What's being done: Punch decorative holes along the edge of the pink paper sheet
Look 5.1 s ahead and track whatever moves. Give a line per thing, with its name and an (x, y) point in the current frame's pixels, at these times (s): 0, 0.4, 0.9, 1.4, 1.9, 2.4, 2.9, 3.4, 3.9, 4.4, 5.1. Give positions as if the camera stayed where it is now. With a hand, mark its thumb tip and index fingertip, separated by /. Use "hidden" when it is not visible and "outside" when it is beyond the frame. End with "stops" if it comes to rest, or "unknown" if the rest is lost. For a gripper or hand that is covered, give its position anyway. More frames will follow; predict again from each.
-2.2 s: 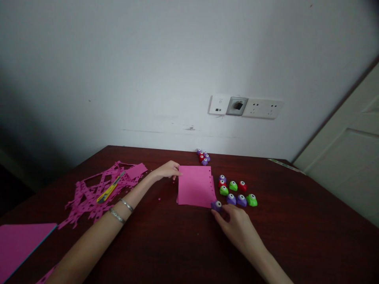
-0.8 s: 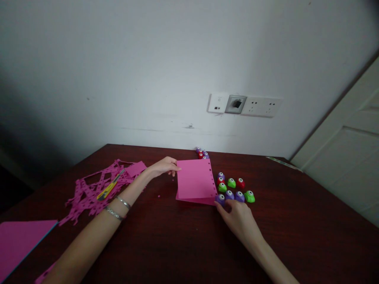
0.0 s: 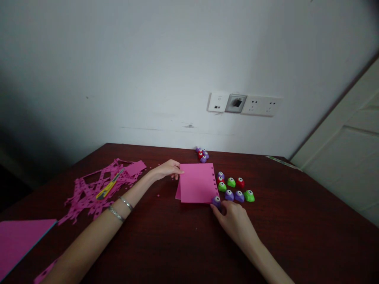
left hand: (185, 174)/(182, 174) (185, 174)/(182, 175) (186, 176)/(182, 176) (187, 176)/(184, 177) (189, 174)/(187, 176) (195, 188)/(194, 178) (197, 193)/(195, 180) (198, 176)/(196, 178) (204, 187)/(199, 194) (206, 187)/(199, 195) (216, 201)/(203, 206)
right hand: (215, 204)/(220, 214) (214, 205)/(219, 211) (212, 206)/(217, 209) (212, 208)/(216, 210) (211, 209)/(218, 211) (213, 210)/(219, 212) (212, 208)/(217, 212) (216, 196)/(224, 207) (209, 194)/(220, 208) (207, 196)/(221, 206) (206, 201)/(218, 209)

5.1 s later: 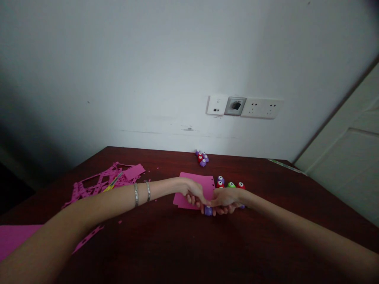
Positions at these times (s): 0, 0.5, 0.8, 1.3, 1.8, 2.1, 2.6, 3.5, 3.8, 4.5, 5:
purple craft punch: (208, 210) (209, 210) (208, 211) (208, 208) (208, 208) (208, 209) (226, 213) (241, 219) (242, 218) stops
left hand: (214, 207)/(201, 212) (211, 209)/(200, 213) (212, 205)/(200, 204) (195, 198)/(192, 190) (194, 199)/(192, 189) (194, 199)/(192, 189) (194, 199)/(192, 189) (194, 199)/(192, 188) (193, 198)/(190, 186) (177, 176)/(176, 171) (182, 183)/(182, 178)
right hand: (204, 207)/(217, 216) (200, 205)/(215, 213) (203, 205)/(217, 214) (203, 207)/(216, 215) (205, 210)/(213, 217) (206, 213)/(214, 219) (223, 216)/(231, 226) (235, 219)/(243, 225) (221, 211)/(220, 213) (218, 210)/(215, 211) (214, 211)/(210, 207)

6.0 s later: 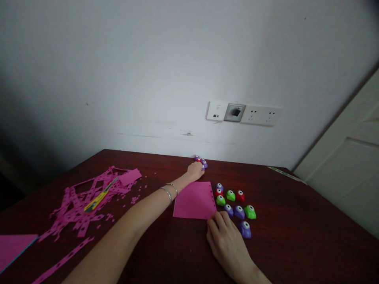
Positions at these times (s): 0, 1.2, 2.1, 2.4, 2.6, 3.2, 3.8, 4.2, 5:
purple craft punch: (202, 169) (186, 196) (197, 201) (200, 203) (201, 204) (211, 215) (209, 222) (208, 224) (207, 227)
left hand: (204, 172)/(202, 170) (189, 200)/(182, 207) (196, 200)/(193, 211) (197, 203)/(198, 212) (198, 205)/(198, 213) (185, 191)/(183, 180) (186, 195)/(185, 181) (186, 194)/(186, 181) (180, 182)/(184, 183)
right hand: (212, 227)/(208, 230) (209, 223)/(202, 216) (200, 211)/(197, 199) (201, 209)/(201, 199) (201, 209)/(201, 200) (209, 222)/(211, 215) (209, 229)/(210, 227) (209, 230)/(209, 229) (209, 233)/(207, 230)

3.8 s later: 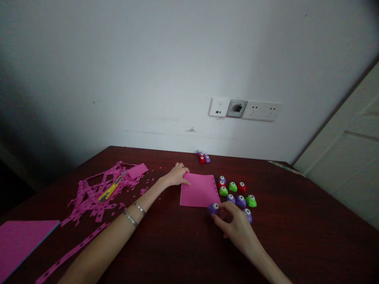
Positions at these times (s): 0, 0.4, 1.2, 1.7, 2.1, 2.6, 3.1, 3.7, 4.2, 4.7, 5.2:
purple craft punch: (214, 208) (213, 210) (212, 212) (212, 212) (218, 206) (220, 206) (221, 205) (223, 205) (223, 206) (223, 206) (219, 207)
left hand: (191, 186)/(189, 174) (191, 185)/(190, 174) (185, 174)/(188, 176) (187, 172)/(187, 174) (185, 169)/(186, 171) (182, 175)/(182, 176) (181, 173)/(182, 175) (182, 172)/(183, 172) (183, 173)/(184, 174) stops
right hand: (214, 213)/(215, 212) (214, 214)/(214, 214) (214, 217)/(212, 215) (215, 217)/(213, 214) (218, 211)/(218, 210) (220, 210)/(221, 209) (221, 209)/(221, 209) (222, 209)/(225, 212) (223, 209)/(225, 212) (223, 209)/(226, 213) (219, 210)/(221, 214)

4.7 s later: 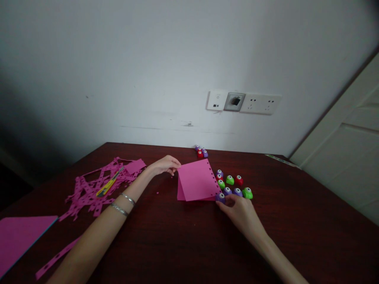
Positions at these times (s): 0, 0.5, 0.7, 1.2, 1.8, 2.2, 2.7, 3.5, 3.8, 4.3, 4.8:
purple craft punch: (220, 198) (217, 200) (214, 201) (210, 198) (205, 194) stops
left hand: (181, 168)/(182, 169) (183, 169)/(183, 170) (184, 170)/(184, 171) (184, 168)/(185, 170) (183, 167)/(184, 167) (194, 186)/(194, 172) (193, 194)/(195, 172) (197, 177)/(193, 183) (203, 179)/(196, 189) (211, 193)/(199, 198) (211, 192)/(199, 198)
right hand: (220, 201)/(223, 205) (216, 202)/(218, 206) (214, 204)/(217, 208) (210, 201)/(214, 206) (204, 197)/(209, 201) (211, 202)/(213, 201) (208, 202)/(211, 202) (206, 186)/(216, 198) (202, 188)/(213, 198) (202, 191)/(211, 200) (199, 192)/(212, 201)

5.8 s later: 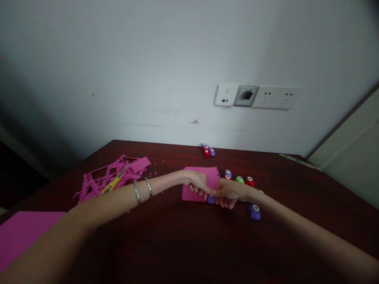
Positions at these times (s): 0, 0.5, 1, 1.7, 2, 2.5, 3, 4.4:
purple craft punch: (211, 199) (212, 200) (211, 198) (226, 207) (266, 209) (268, 213) stops
left hand: (220, 197)/(204, 199) (202, 181)/(202, 178) (201, 198)/(197, 175) (199, 197)/(197, 175) unknown
right hand: (207, 193)/(219, 205) (209, 192)/(225, 204) (208, 199)/(217, 206) (225, 209)/(233, 218) (261, 210)/(272, 223) (265, 214)/(271, 222) (266, 216)/(284, 235) (218, 222)/(224, 234)

